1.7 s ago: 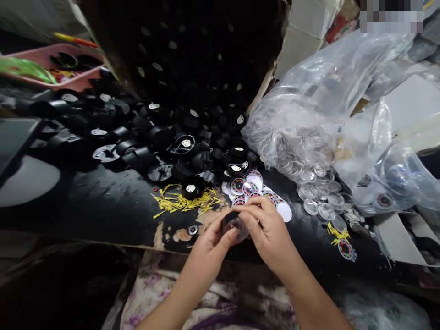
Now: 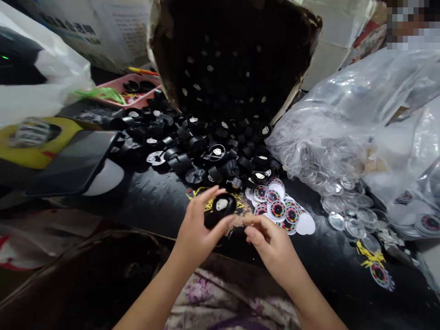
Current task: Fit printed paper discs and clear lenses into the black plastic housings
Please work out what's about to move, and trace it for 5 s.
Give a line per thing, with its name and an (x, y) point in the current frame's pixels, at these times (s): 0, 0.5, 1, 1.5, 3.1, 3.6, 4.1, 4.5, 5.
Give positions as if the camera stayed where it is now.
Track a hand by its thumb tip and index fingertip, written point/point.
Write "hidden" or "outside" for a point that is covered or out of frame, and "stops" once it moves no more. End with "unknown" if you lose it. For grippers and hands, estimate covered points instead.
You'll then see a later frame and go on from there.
black plastic housing: (222, 207) (237, 239) (236, 225) (247, 229) (217, 223) (221, 211) (212, 223) (218, 225) (221, 226)
printed paper disc: hidden (277, 208) (268, 223) (253, 231) (219, 223) (222, 211) (213, 223) (218, 225) (221, 227)
left hand: (229, 216)/(219, 190) (235, 236)/(240, 227) (230, 218)/(242, 214) (245, 233)/(250, 220) (222, 223)/(229, 218) (219, 212)/(220, 207) (214, 221)/(219, 212) (217, 222)/(222, 214) (218, 223)/(223, 215)
right hand: (243, 229)/(239, 233) (273, 214)/(275, 202) (268, 218)/(264, 215) (257, 222)/(264, 226) (261, 226)/(263, 228) (325, 234)/(320, 236) (241, 207)/(242, 208) (246, 210)/(246, 211) (240, 215)/(241, 217)

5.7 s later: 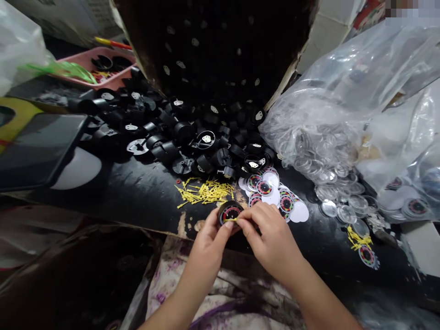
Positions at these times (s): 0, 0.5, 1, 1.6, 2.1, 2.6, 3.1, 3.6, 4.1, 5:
black plastic housing: (230, 214) (233, 220) (234, 218) (237, 216) (242, 214) (252, 229) (223, 244) hidden hidden hidden
printed paper disc: (230, 215) (235, 224) (234, 219) (240, 217) (242, 214) (252, 235) hidden hidden hidden hidden
yellow plastic pointer: (232, 220) (235, 226) (236, 219) (239, 216) (242, 214) hidden hidden hidden hidden hidden
clear plastic lens: hidden hidden hidden hidden (289, 177) (252, 235) (224, 249) hidden hidden hidden
black plastic housing: (183, 165) (183, 165) (183, 165) (183, 165) (183, 165) (183, 165) (183, 165) (180, 165) (216, 214) (227, 223)
left hand: (232, 217)/(232, 206) (237, 224)/(236, 215) (234, 226)/(235, 206) (233, 220)/(234, 205) (235, 210)/(240, 204) (254, 231)/(254, 210) (218, 252)/(221, 231) (184, 177)/(181, 161) (204, 229)/(201, 205) (210, 210)/(229, 207)
right hand: (240, 220)/(238, 226) (243, 225)/(247, 237) (244, 222)/(240, 220) (283, 183)/(280, 181) (292, 181)/(284, 172) (259, 202)/(254, 217) (233, 215)/(232, 231) (222, 229)/(222, 240) (210, 229)/(217, 202) (255, 204)/(254, 192)

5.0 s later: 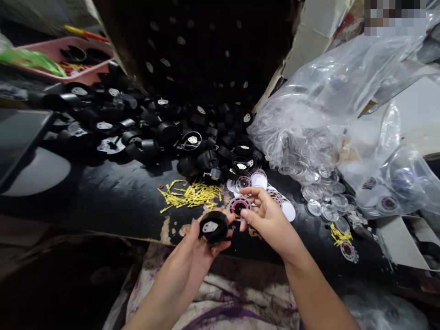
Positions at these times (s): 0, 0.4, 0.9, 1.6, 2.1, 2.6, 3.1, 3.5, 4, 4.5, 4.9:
black plastic housing: (213, 227) (222, 218) (222, 231) (173, 228) (176, 225) (182, 225) (184, 226) (200, 218) (210, 217) (217, 221) (212, 226)
printed paper disc: (240, 208) (224, 219) (222, 233) (172, 229) (174, 226) (180, 226) (182, 226) (198, 219) (209, 219) (217, 225) (213, 230)
left hand: (195, 215)/(215, 211) (213, 222)/(220, 208) (223, 231)/(227, 218) (172, 226)/(180, 215) (171, 223)/(180, 212) (181, 223)/(188, 210) (179, 225)/(187, 215) (198, 220)/(207, 214) (206, 219)/(207, 206) (218, 227)/(219, 215) (213, 231)/(215, 220)
right hand: (242, 207)/(241, 194) (234, 212)/(233, 211) (230, 225)/(231, 220) (216, 205)/(218, 208) (216, 204)/(219, 208) (219, 208)/(221, 211) (229, 209)/(228, 212) (220, 219)/(218, 219) (221, 225)/(220, 232) (225, 226)/(226, 235) (222, 231)/(227, 244)

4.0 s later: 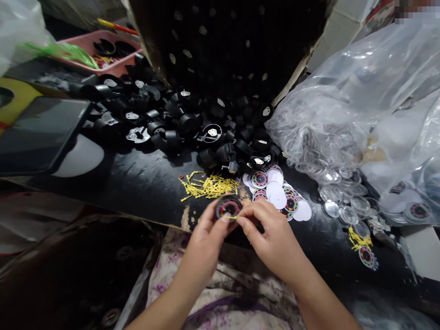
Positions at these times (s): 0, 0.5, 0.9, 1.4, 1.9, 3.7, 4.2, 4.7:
black plastic housing: (229, 209) (235, 213) (231, 217) (235, 214) (238, 212) hidden hidden hidden
printed paper disc: (229, 211) (236, 217) (233, 222) (237, 218) (240, 214) hidden hidden hidden
yellow plastic pointer: (232, 217) (236, 219) (238, 218) (240, 217) (240, 213) hidden hidden hidden
left hand: (226, 210)/(227, 198) (238, 220)/(238, 208) (232, 223)/(234, 212) unknown
right hand: (241, 218)/(241, 224) (245, 219)/(246, 227) (242, 223)/(247, 237) (244, 217)/(241, 222) (303, 177)/(298, 168) (255, 217)/(261, 185) (242, 177)/(266, 145) (236, 172)/(247, 145)

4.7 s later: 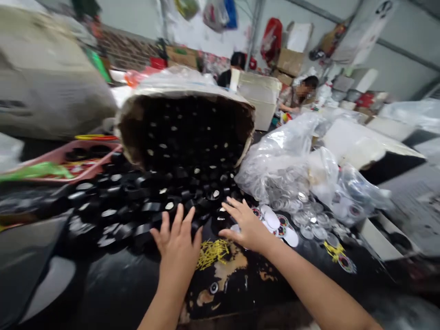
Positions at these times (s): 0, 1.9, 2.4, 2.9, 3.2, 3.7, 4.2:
clear plastic bag of lenses: (282, 163) (282, 163) (282, 163) (273, 159) (274, 159) (276, 158) (282, 160)

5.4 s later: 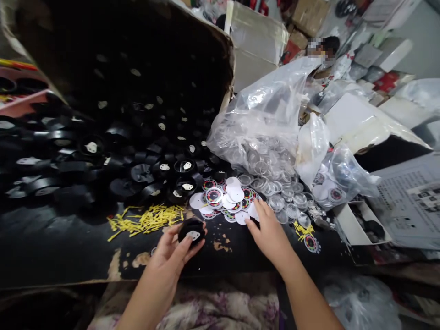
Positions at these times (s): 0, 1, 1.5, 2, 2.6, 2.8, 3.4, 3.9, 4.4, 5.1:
black plastic housing: (192, 234) (172, 249) (164, 244) (175, 239) (185, 243) (185, 245) (158, 228) (135, 214) (140, 252) (175, 235)
printed paper disc: hidden hidden (226, 199) (195, 235) (186, 245) (187, 246) (160, 229) (135, 215) (140, 253) (175, 238)
left hand: (190, 232)/(188, 224) (155, 245)/(164, 238) (146, 240)/(168, 227) (161, 234)/(175, 219) (179, 242)/(188, 228) (179, 245)/(189, 230) unknown
right hand: (247, 219)/(251, 200) (217, 205)/(218, 193) (226, 200)/(222, 199) (198, 229)/(198, 228) (189, 233)/(190, 235) (189, 233)/(190, 235) (178, 226)/(164, 214) (181, 234)/(180, 236) (175, 235)/(178, 238) (182, 238)/(182, 244)

